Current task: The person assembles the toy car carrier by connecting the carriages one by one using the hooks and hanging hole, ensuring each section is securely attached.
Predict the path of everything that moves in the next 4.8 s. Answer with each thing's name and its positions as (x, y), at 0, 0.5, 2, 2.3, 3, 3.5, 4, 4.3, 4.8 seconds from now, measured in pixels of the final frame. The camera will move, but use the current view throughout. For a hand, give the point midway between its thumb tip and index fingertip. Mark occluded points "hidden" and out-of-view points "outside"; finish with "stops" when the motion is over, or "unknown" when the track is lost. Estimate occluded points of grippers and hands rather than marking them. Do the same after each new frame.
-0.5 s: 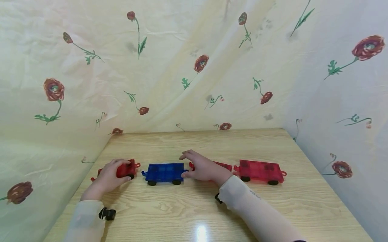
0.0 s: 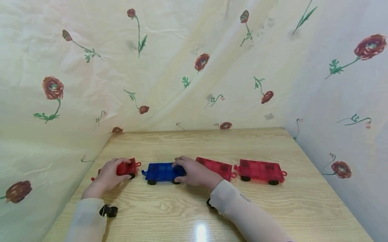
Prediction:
left hand: (137, 169) (137, 169) (141, 173) (142, 173) (143, 175) (143, 176) (147, 169) (155, 162) (175, 166)
right hand: (179, 174) (180, 175) (179, 175) (179, 175) (181, 173) (182, 173) (184, 171) (194, 167) (210, 167)

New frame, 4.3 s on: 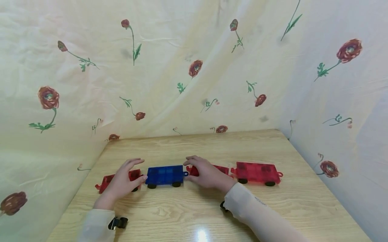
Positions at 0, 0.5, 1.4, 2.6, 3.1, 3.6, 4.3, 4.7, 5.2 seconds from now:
left hand: (152, 168) (172, 171) (188, 176) (190, 173) (190, 173) (189, 172) (188, 175) stops
right hand: (191, 172) (207, 171) (212, 176) stops

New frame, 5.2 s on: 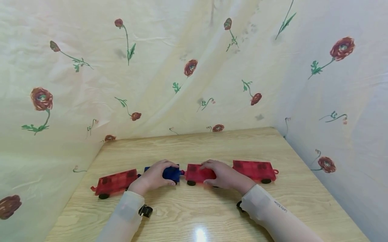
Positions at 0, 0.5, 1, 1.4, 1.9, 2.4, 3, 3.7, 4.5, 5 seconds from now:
left hand: (184, 175) (186, 171) (193, 164) (204, 167) (215, 173) (218, 177) stops
right hand: (208, 177) (208, 176) (222, 175) (237, 172) (244, 170) (247, 171) (246, 173) stops

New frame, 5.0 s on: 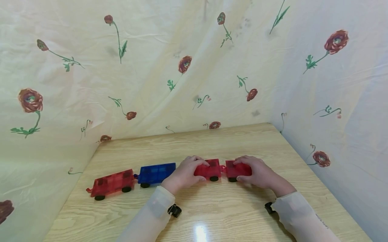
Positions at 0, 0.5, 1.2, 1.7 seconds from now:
left hand: (214, 173) (213, 174) (212, 175) (198, 173)

